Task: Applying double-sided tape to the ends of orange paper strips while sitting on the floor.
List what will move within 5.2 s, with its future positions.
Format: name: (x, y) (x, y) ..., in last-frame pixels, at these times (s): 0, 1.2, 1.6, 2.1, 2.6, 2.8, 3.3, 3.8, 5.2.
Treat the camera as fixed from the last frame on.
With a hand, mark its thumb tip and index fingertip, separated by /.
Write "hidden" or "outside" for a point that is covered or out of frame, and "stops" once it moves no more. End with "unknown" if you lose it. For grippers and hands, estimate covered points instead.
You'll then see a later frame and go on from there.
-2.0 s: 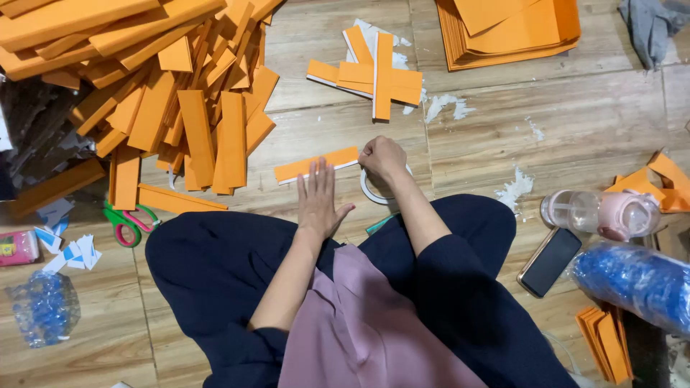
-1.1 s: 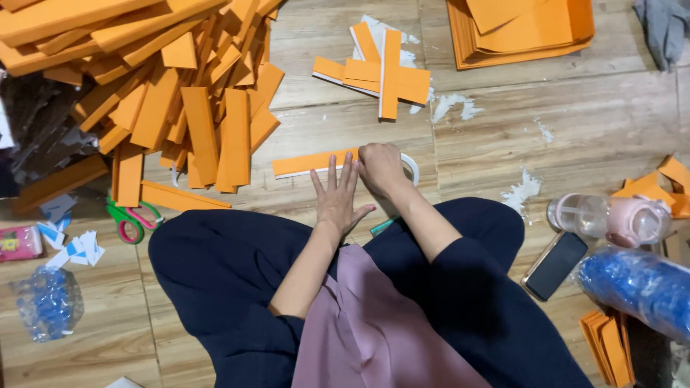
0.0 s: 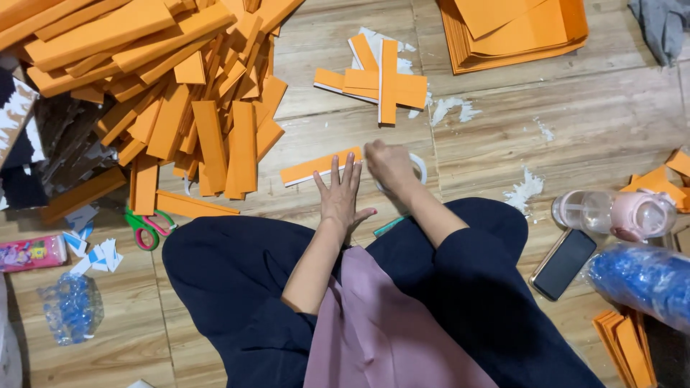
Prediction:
white double-sided tape roll: (405, 172) (384, 214) (384, 208) (375, 194) (353, 207) (340, 211) (330, 217) (326, 219) (346, 205)
folded orange paper strip: (320, 167) (370, 58) (365, 61) stops
folded orange paper strip: (245, 147) (245, 147) (249, 131) (331, 153) (334, 162) (334, 163) (335, 171) stops
left hand: (375, 212)/(358, 164) (344, 89)/(333, 62) (261, 157)/(254, 159) (328, 180)/(323, 178) (315, 189)/(316, 185) (310, 195)/(314, 187) (304, 196)/(307, 186) (305, 198)/(306, 188) (303, 199)/(309, 181)
right hand: (368, 156)/(370, 156) (342, 206)/(358, 201) (345, 184)/(353, 178) (353, 182)/(355, 173) (329, 197)/(332, 191) (315, 198)/(319, 193) (310, 197)/(313, 196) (309, 198)/(311, 197) (325, 192)/(326, 187)

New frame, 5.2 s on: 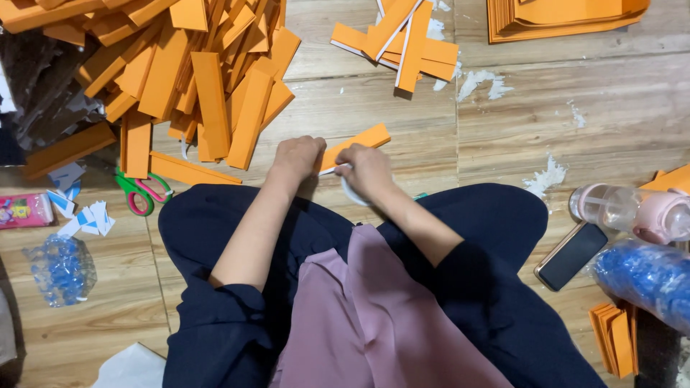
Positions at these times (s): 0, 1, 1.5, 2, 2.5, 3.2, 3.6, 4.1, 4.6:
white double-sided tape roll: (360, 185) (418, 168) (418, 169) (415, 168) (413, 168) (411, 177) (410, 177) (410, 172) (417, 153)
folded orange paper strip: (351, 149) (352, 151) (351, 150) (351, 150) (348, 150) (341, 160) (341, 159) (330, 168) (332, 168)
left hand: (312, 173)/(318, 154) (311, 174)/(319, 150) (310, 175)/(319, 149) (309, 174)/(318, 149) (308, 173)/(319, 148) (391, 203)/(383, 158) (349, 199)/(316, 160) (387, 206)/(374, 159) (387, 208)/(371, 158)
right hand: (338, 169)/(339, 164) (393, 147)/(396, 146) (396, 144)/(396, 142) (393, 142)/(394, 139) (392, 139)/(392, 138) (387, 155)/(388, 157) (387, 156)/(387, 158) (374, 156)/(379, 158) (371, 159)/(371, 153)

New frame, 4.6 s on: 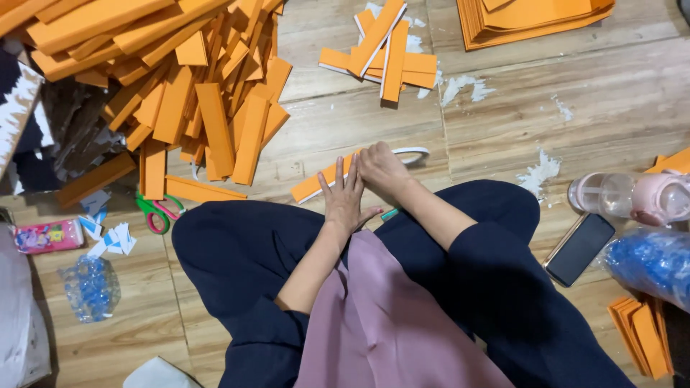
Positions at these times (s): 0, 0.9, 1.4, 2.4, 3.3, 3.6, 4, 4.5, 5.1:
white double-sided tape roll: (406, 157) (408, 174) (396, 196) (372, 189) (346, 202) (346, 201) (347, 198) (353, 198) (403, 150)
folded orange paper strip: (329, 178) (329, 175) (391, 74) (393, 64) stops
folded orange paper strip: (216, 129) (216, 129) (216, 129) (345, 149) stops
left hand: (383, 211)/(364, 166) (379, 201)/(367, 165) (384, 97)/(386, 72) (328, 182)/(327, 175) (314, 184)/(316, 180) (314, 185)/(315, 181) (315, 192)/(315, 181) (312, 179)/(317, 175) (308, 175)/(313, 172)
right hand: (364, 167)/(363, 161) (404, 124)/(405, 125) (354, 181)/(371, 191) (344, 174)/(351, 172) (322, 182)/(327, 182) (322, 182)/(326, 182) (322, 182)/(327, 183) (325, 181)/(329, 184) (372, 148)/(376, 145)

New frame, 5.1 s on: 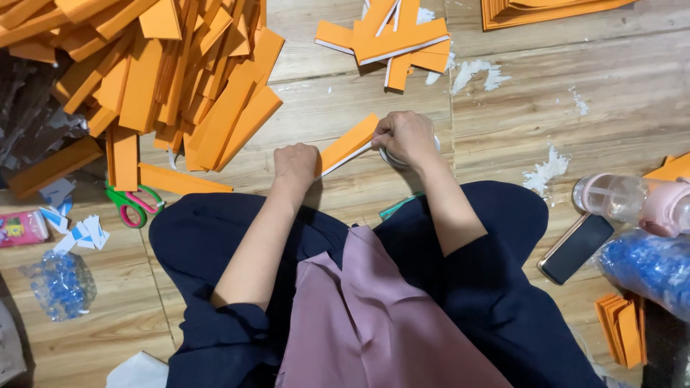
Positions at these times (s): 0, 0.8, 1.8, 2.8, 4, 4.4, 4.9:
white double-sided tape roll: (409, 147) (412, 151) (408, 153) (413, 175) (385, 187) (375, 187) (348, 201)
folded orange paper strip: (345, 145) (347, 145) (344, 142) (316, 145) (423, 42) stops
folded orange paper strip: (224, 123) (224, 123) (224, 123) (224, 123) (314, 113) (334, 135) (347, 145)
left hand: (301, 165)/(307, 162) (299, 166)/(307, 163) (310, 151)/(310, 151) (362, 174)/(355, 136) (305, 145)/(300, 145) (317, 171)/(311, 161) (320, 176)/(321, 172)
right hand: (374, 142)/(378, 138) (389, 129)/(390, 126) (384, 128)/(389, 127) (396, 122)/(414, 111) (360, 170)/(364, 160) (342, 164)/(351, 166) (324, 185)/(328, 179)

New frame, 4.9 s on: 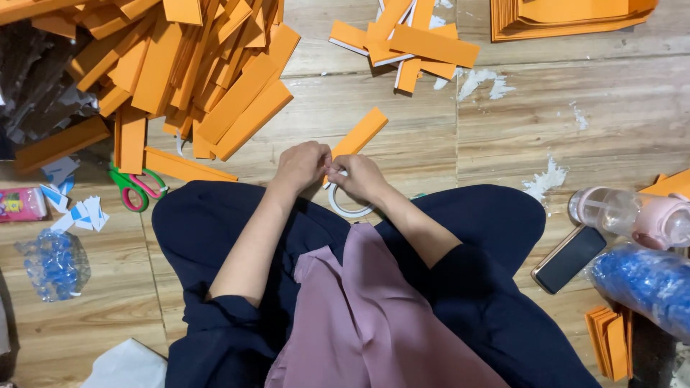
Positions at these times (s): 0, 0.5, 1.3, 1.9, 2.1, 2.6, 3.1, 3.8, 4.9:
white double-sided tape roll: (351, 196) (354, 198) (349, 200) (348, 201) (349, 201) (351, 198) (393, 165) (419, 143) (418, 141)
left hand: (325, 170)/(326, 166) (323, 173)/(326, 167) (324, 173)/(329, 168) (323, 174)/(329, 168) (318, 181)/(327, 168) (321, 165)/(331, 152) stops
right hand: (329, 179)/(333, 174) (332, 183)/(335, 179) (329, 181)/(332, 177) (327, 179)/(329, 177) (328, 179)/(330, 176) (331, 180)/(333, 174) (365, 158)/(370, 155) (389, 132)/(393, 129) (393, 121)/(396, 120)

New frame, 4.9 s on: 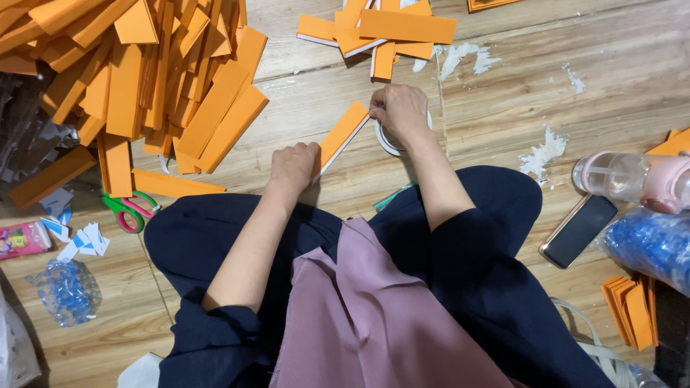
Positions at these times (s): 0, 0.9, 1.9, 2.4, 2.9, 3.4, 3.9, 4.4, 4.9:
white double-sided tape roll: (402, 130) (402, 130) (387, 168) (427, 116) (391, 212) (388, 195) (387, 187) stops
folded orange paper strip: (340, 139) (339, 139) (310, 151) (311, 152) (327, 99) (386, 21) stops
folded orange paper strip: (233, 128) (233, 128) (233, 128) (233, 128) (233, 128) (236, 121) (318, 140) stops
folded orange paper strip: hidden hidden hidden hidden hidden (236, 124) (319, 142) stops
left hand: (302, 173)/(313, 153) (303, 170)/(313, 151) (380, 189)/(355, 142) (380, 193)/(357, 145) (348, 112)/(341, 112) (239, 139)/(231, 137) (312, 160)/(296, 139) (308, 163)/(293, 149) (313, 169)/(294, 155)
right hand: (374, 113)/(376, 111) (371, 107)/(376, 110) (362, 142)/(363, 144) (382, 129)/(384, 119) (351, 197)/(358, 180) (351, 176)/(351, 156) (349, 161)/(351, 131) stops

